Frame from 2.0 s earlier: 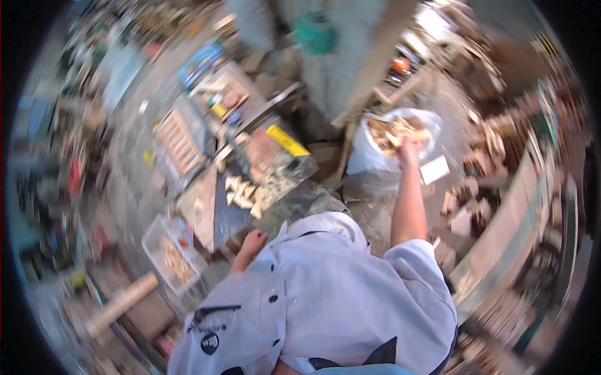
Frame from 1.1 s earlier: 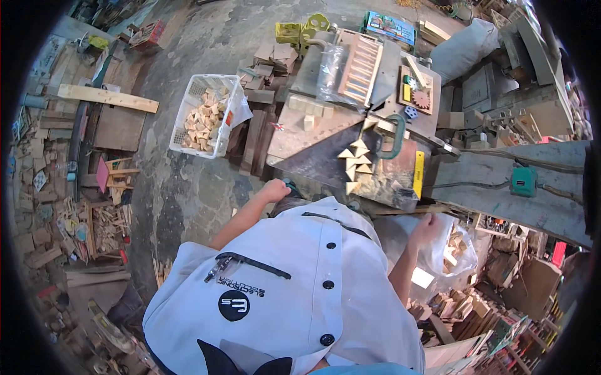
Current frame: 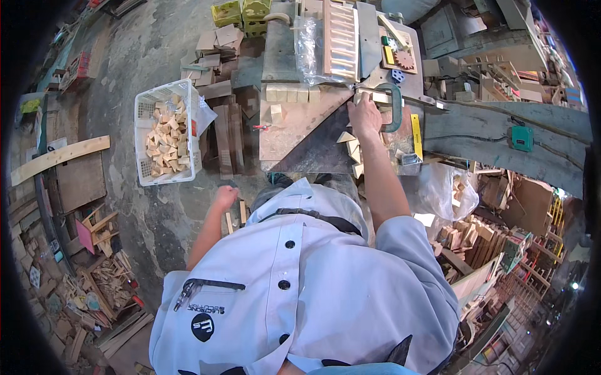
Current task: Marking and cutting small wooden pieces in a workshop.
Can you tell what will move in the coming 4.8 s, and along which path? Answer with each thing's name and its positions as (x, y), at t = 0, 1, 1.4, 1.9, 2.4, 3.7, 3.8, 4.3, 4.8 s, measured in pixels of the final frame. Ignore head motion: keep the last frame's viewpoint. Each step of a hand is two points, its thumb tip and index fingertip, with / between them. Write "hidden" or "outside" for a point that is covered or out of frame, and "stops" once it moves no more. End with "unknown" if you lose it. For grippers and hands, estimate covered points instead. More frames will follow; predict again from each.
row of wooden blocks: (276, 112) (276, 112) (283, 111) (287, 115) (287, 115) (282, 106) (245, 106) hidden hidden
row of wooden blocks: (292, 95) (292, 95) (292, 95) (292, 95) (292, 95) (292, 95) (292, 95) (292, 95) (269, 97)
triangular wooden block: hidden (340, 119) (296, 111) (301, 114) (301, 114) hidden hidden hidden hidden
left hand: (238, 190)/(236, 198) (272, 117)/(268, 117) (275, 114)/(269, 115) (274, 117)/(269, 119) (273, 116)/(268, 119) (261, 112)/(254, 112) (223, 114)/(219, 117) (227, 115)/(222, 112) (251, 104)/(244, 102)
right hand: (350, 104)/(362, 98) (339, 125)/(343, 117) (293, 121)/(304, 109) (325, 127)/(327, 118) (353, 136)/(358, 127) (301, 121)/(312, 112) (269, 118)/(277, 103) (313, 105)/(321, 98) (294, 110)/(295, 98)

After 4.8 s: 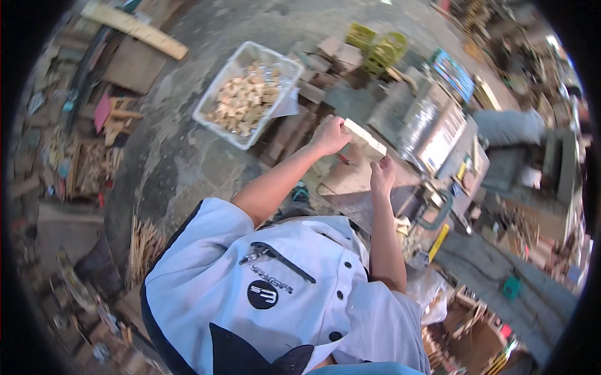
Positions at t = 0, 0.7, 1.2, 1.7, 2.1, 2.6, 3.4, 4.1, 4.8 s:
black pen: (253, 254) (253, 254) (253, 254) (253, 254) (321, 266) (352, 270) (443, 253) (451, 231) (440, 234)
left hand: (345, 132)/(339, 125) (256, 188)/(254, 186) (274, 202)/(278, 199) (331, 217)/(322, 214) (404, 253)/(398, 250) (424, 248)/(424, 243) (422, 236)/(427, 224) (421, 242)/(432, 232) (422, 243)/(428, 235)
right hand: (372, 161)/(377, 152) (351, 192)/(350, 190) (388, 251)/(385, 255) (437, 245)/(439, 239) (437, 317)/(435, 305) (466, 261)/(474, 246) (452, 253)/(451, 247) (454, 227)/(450, 224) (436, 221)/(440, 220)

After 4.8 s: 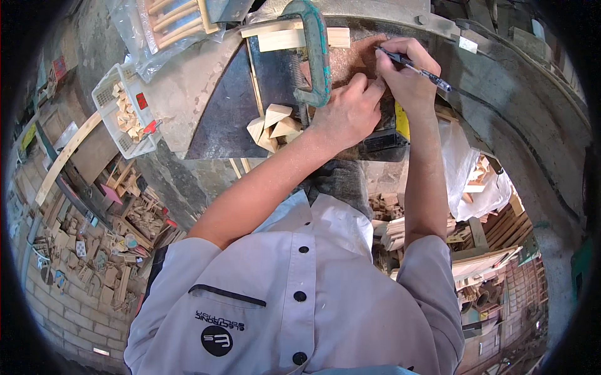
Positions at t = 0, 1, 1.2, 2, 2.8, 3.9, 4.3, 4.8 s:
black pen: (414, 68) (433, 84) (441, 104) (306, 190) hidden hidden hidden hidden
bunch of triangular wooden blocks: (273, 127) (273, 127) (273, 127) (273, 127) (273, 127) (263, 113) (165, 79) (173, 84)
left hand: (376, 106)/(382, 86) (375, 107)/(374, 93) (375, 131)/(367, 125) (241, 179)/(233, 152) (241, 161)/(238, 153) (265, 117)/(252, 103) (178, 77)/(162, 72) (165, 82)/(159, 77)
right hand: (378, 52)/(386, 46) (395, 57)/(403, 55) (397, 96)/(405, 98) (221, 304)/(218, 298) (203, 335)/(200, 331) (281, 103)/(274, 84) (185, 77)/(188, 54) (203, 62)/(220, 42)

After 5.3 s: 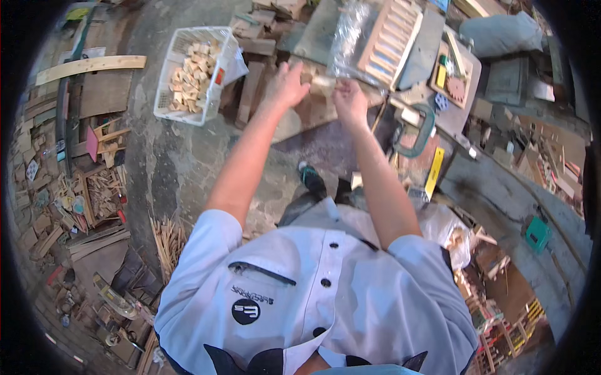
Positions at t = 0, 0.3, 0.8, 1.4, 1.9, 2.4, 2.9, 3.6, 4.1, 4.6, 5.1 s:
long wooden strip: hidden hidden hidden hidden hidden hidden hidden (271, 301) (271, 301) (273, 302) (245, 306)
left hand: (308, 86)/(299, 65) (307, 84)/(298, 62) (304, 92)/(291, 67) (302, 76)/(285, 57) (322, 172)/(315, 150) (249, 207)/(245, 207) (290, 256)/(290, 257) (305, 247)/(307, 248) (272, 288)/(275, 284) (272, 312)/(275, 307) (245, 340)/(240, 333)
right hand: (336, 94)/(341, 87) (351, 165)/(365, 154) (344, 100)/(348, 90) (340, 93)/(347, 87) (325, 143)/(300, 154) (341, 129)/(356, 110) (288, 171)/(278, 151) (327, 171)/(326, 165) (270, 244)/(269, 236) (276, 298)/(274, 290) (262, 340)/(247, 342)

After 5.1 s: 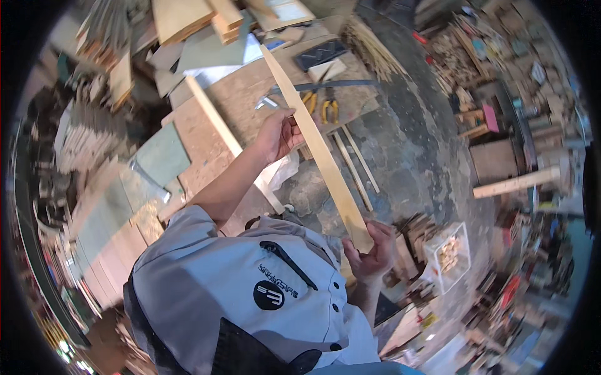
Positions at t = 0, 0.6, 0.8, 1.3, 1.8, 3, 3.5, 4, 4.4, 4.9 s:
long wooden strip: (317, 147) (398, 154) (422, 180) (439, 255) (414, 292) (393, 273) (386, 275) (379, 276) (385, 283) (381, 297)
left hand: (291, 108)/(308, 113) (412, 127)/(433, 144) (441, 167)/(455, 184) (471, 254)/(469, 270) (449, 294)/(440, 301) (412, 280)/(408, 282) (411, 283)/(402, 287) (400, 283)/(392, 286) (384, 319)/(389, 326) (384, 318)/(386, 330)
right hand: (343, 238)/(366, 224) (387, 278)/(397, 278) (391, 301)/(396, 300) (386, 348)/(386, 347) (383, 366)/(385, 367) (376, 338)/(370, 338) (373, 336)/(369, 337) (372, 337)/(365, 340) (373, 337)/(366, 340) (310, 364)/(306, 364)

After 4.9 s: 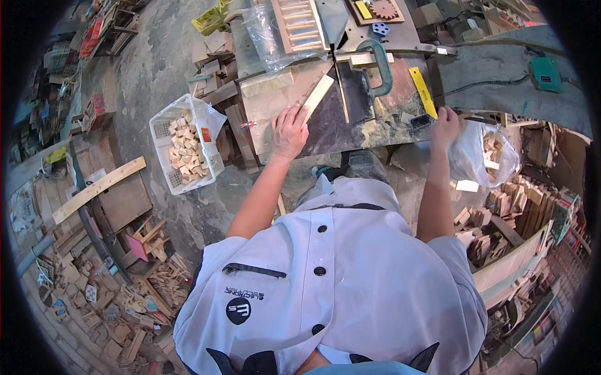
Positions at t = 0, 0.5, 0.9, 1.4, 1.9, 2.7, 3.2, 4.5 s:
long wooden strip: (293, 126) (288, 127) (285, 136) (285, 132) (290, 136) (293, 133) hidden (288, 112)
sliding saw table board: (338, 109) (337, 108) (339, 107) (340, 109) (339, 107) (339, 108) (338, 101) (338, 90)
left hand: (305, 126)/(307, 106) (302, 127)/(305, 107) (303, 125)/(305, 106) (303, 118)/(299, 104) (312, 123)/(307, 105) (320, 107)/(313, 89) unknown
right hand: (440, 107)/(442, 106) (450, 116)/(437, 118) (450, 114)/(442, 125) (448, 114)/(441, 126) (447, 115)/(439, 124) (452, 119)/(441, 118) (451, 111)/(443, 111) (447, 100)/(441, 103)

